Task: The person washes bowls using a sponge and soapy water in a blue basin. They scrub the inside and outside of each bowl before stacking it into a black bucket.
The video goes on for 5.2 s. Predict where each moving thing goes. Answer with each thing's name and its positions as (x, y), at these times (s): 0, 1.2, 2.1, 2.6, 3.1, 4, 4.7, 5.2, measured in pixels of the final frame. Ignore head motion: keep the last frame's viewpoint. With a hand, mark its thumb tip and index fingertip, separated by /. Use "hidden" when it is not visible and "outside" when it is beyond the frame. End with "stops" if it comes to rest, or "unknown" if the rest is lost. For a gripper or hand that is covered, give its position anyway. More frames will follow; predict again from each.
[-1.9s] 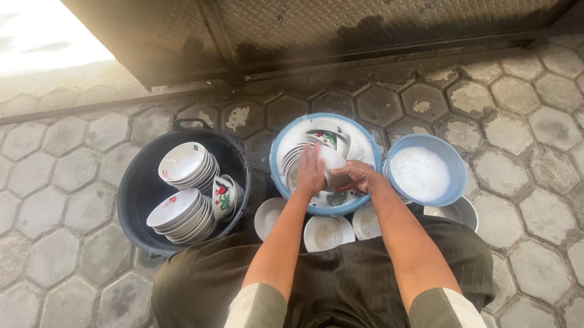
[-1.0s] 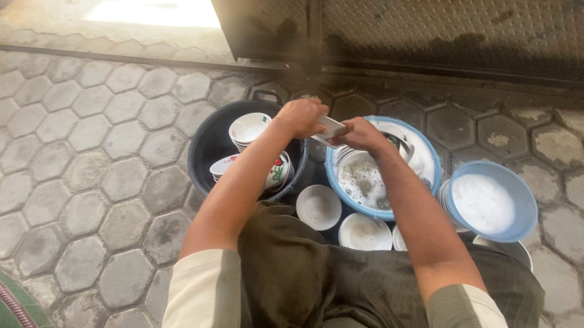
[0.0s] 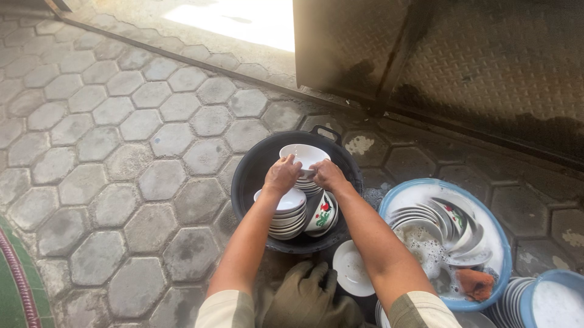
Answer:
orange sponge: (475, 283) (475, 283) (475, 283) (463, 272) (452, 261) (466, 261) (468, 261) (490, 260)
white bowl with rooster print: hidden hidden hidden hidden hidden (440, 250) (437, 259) (441, 267)
left hand: (302, 173)/(297, 168) (312, 179)/(309, 166) (408, 197)/(422, 179) (444, 246)/(463, 227) (425, 275)/(422, 244) (428, 251)/(431, 239) (434, 263)/(429, 260) (446, 256)/(440, 254)
right hand: (312, 178)/(308, 174) (309, 181)/(310, 154) (421, 204)/(445, 183) (453, 255)/(489, 242) (444, 260)/(477, 249) (457, 259)/(473, 254) (458, 259)/(480, 254) (483, 255)/(507, 248)

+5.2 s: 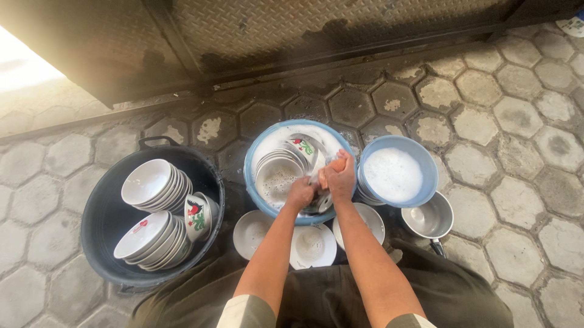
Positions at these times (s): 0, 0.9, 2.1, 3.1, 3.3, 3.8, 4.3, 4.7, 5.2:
orange sponge: (335, 168) (295, 174) (304, 181) (303, 186) (316, 174) (299, 199) (287, 204) (318, 178) (327, 175)
white bowl with rooster print: (319, 193) (290, 181) (290, 180) (285, 186) (290, 186) (290, 181) (287, 181) (288, 181) (292, 182)
left hand: (317, 183)/(315, 183) (299, 190)/(298, 181) (288, 182)/(289, 183) (271, 179)/(275, 176) (276, 178)/(280, 177) (268, 178)/(273, 176) (260, 179)/(268, 176) (263, 179)/(270, 175) (265, 182)/(273, 177)
right hand: (329, 168)/(341, 151) (288, 176)/(298, 154) (296, 178)/(308, 164) (298, 188)/(312, 172) (306, 170)/(322, 159) (302, 197)/(307, 182) (294, 209)/(300, 193) (318, 177)/(325, 163) (322, 176)/(331, 169)

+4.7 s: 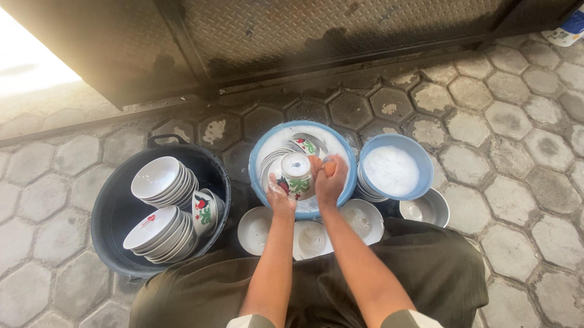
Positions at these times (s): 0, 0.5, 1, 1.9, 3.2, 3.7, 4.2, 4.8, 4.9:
orange sponge: (325, 168) (334, 165) (323, 176) (295, 169) (304, 170) (301, 169) (326, 153) (334, 156) (334, 159)
white bowl with rooster print: (295, 176) (299, 176) (296, 174) (297, 180) (303, 181) (304, 180) (312, 175) (309, 177) (306, 178)
left hand: (271, 174)/(277, 170) (274, 176)/(281, 172) (272, 171)/(278, 168) (302, 179)/(306, 172) (311, 189)/(311, 182) (306, 180)/(310, 175) (319, 189)/(319, 179) (313, 186)/(308, 175) (306, 182)/(304, 173)
right hand: (324, 169)/(331, 156) (328, 168)/(337, 162) (328, 171)/(334, 158) (295, 177)/(299, 161) (305, 175)/(309, 165) (303, 172)/(306, 163) (321, 154)/(329, 146) (327, 158)/(341, 148) (325, 165)/(339, 157)

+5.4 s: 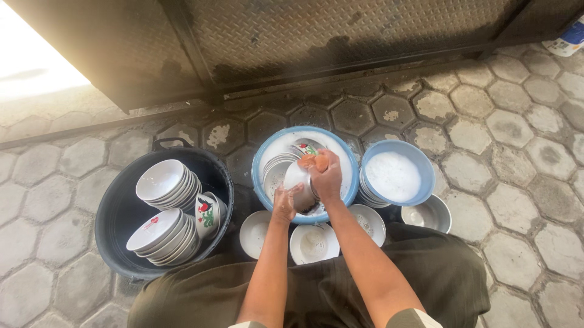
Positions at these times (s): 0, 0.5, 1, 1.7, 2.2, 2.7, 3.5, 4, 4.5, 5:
orange sponge: (315, 162) (309, 159) (323, 175) (310, 171) (312, 176) (316, 167) (294, 181) (298, 178) (326, 173) (328, 190)
white bowl with rooster print: (300, 185) (299, 182) (292, 175) (288, 174) (286, 174) (290, 175) (289, 176) (294, 174) (293, 171) (304, 170)
left hand: (296, 185)/(294, 176) (294, 183)/(294, 177) (279, 178)/(280, 172) (283, 180)/(287, 174) (281, 180)/(283, 173) (284, 181)/(285, 174) (283, 181)/(290, 174) (284, 183)/(289, 174) (282, 181)/(280, 173) (295, 184)/(295, 172)
right hand: (314, 165)/(321, 150) (310, 163)/(314, 150) (317, 180)/(325, 169) (308, 170)/(305, 169) (312, 178)/(315, 173) (315, 164)/(321, 159) (295, 187)/(298, 180) (297, 184)/(302, 177) (335, 167)/(340, 161) (332, 167)/(324, 158)

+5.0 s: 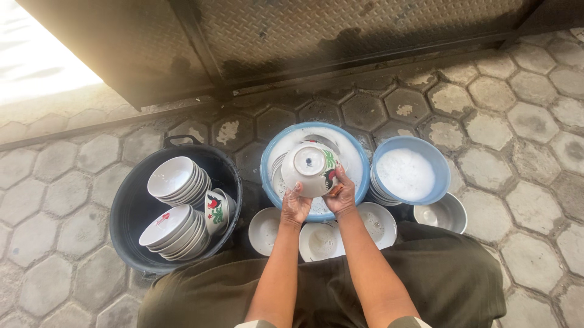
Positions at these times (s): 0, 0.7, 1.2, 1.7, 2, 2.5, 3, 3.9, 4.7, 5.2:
orange sponge: (335, 190) (332, 151) (329, 147) (331, 147) (302, 175) (303, 190) (296, 188) (337, 158) (299, 184) (305, 173)
white bowl with rooster print: (310, 169) (317, 177) (319, 177) (322, 177) (311, 184) (308, 190) (305, 193) (327, 188) (303, 191) (307, 189)
left hand: (300, 184)/(301, 171) (318, 193)/(316, 184) (323, 191)/(319, 186) (329, 191)/(325, 187) (320, 192)/(321, 191) (320, 195)/(319, 191) (309, 188)/(313, 186) (333, 203)/(328, 195) (314, 194)/(314, 191) (317, 195)/(317, 190)
right hand: (338, 167)/(331, 157) (328, 154)/(332, 149) (325, 150)/(331, 147) (328, 153)/(328, 148) (304, 181)/(299, 173) (307, 193)/(305, 192) (303, 195)/(304, 191) (333, 164)/(336, 158) (305, 191)/(302, 179) (306, 181)/(306, 169)

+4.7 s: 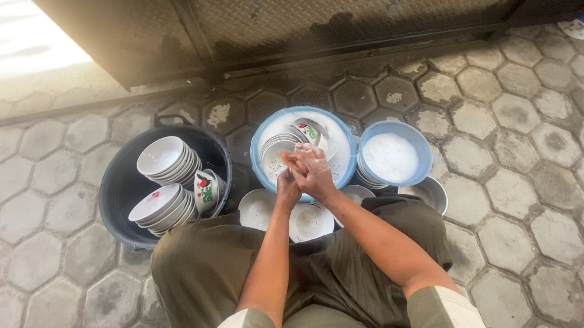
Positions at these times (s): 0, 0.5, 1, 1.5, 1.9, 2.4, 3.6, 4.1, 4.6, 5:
orange sponge: (292, 161) (298, 150) (316, 135) (320, 132) (291, 156) (287, 162) (291, 160) (307, 147) (334, 134) (335, 134)
white bowl with rooster print: (296, 170) (300, 169) (311, 162) (315, 160) (294, 168) (293, 171) (295, 173) (305, 165) (319, 163) (318, 162)
left hand: (306, 174)/(306, 171) (309, 175)/(309, 170) (319, 175)/(314, 170) (321, 176)/(317, 170) (305, 170)/(303, 170) (305, 167)/(304, 165) (308, 173)/(307, 168) (312, 173)/(311, 170) (323, 175)/(322, 170) (320, 176)/(319, 168)
right hand: (298, 168)/(295, 157) (299, 157)/(298, 146) (313, 144)/(317, 130) (314, 139)/(319, 125) (291, 164)/(289, 148) (294, 169)/(288, 155) (296, 168)/(292, 153) (304, 154)/(304, 145) (332, 141)/(338, 129) (330, 138)/(338, 131)

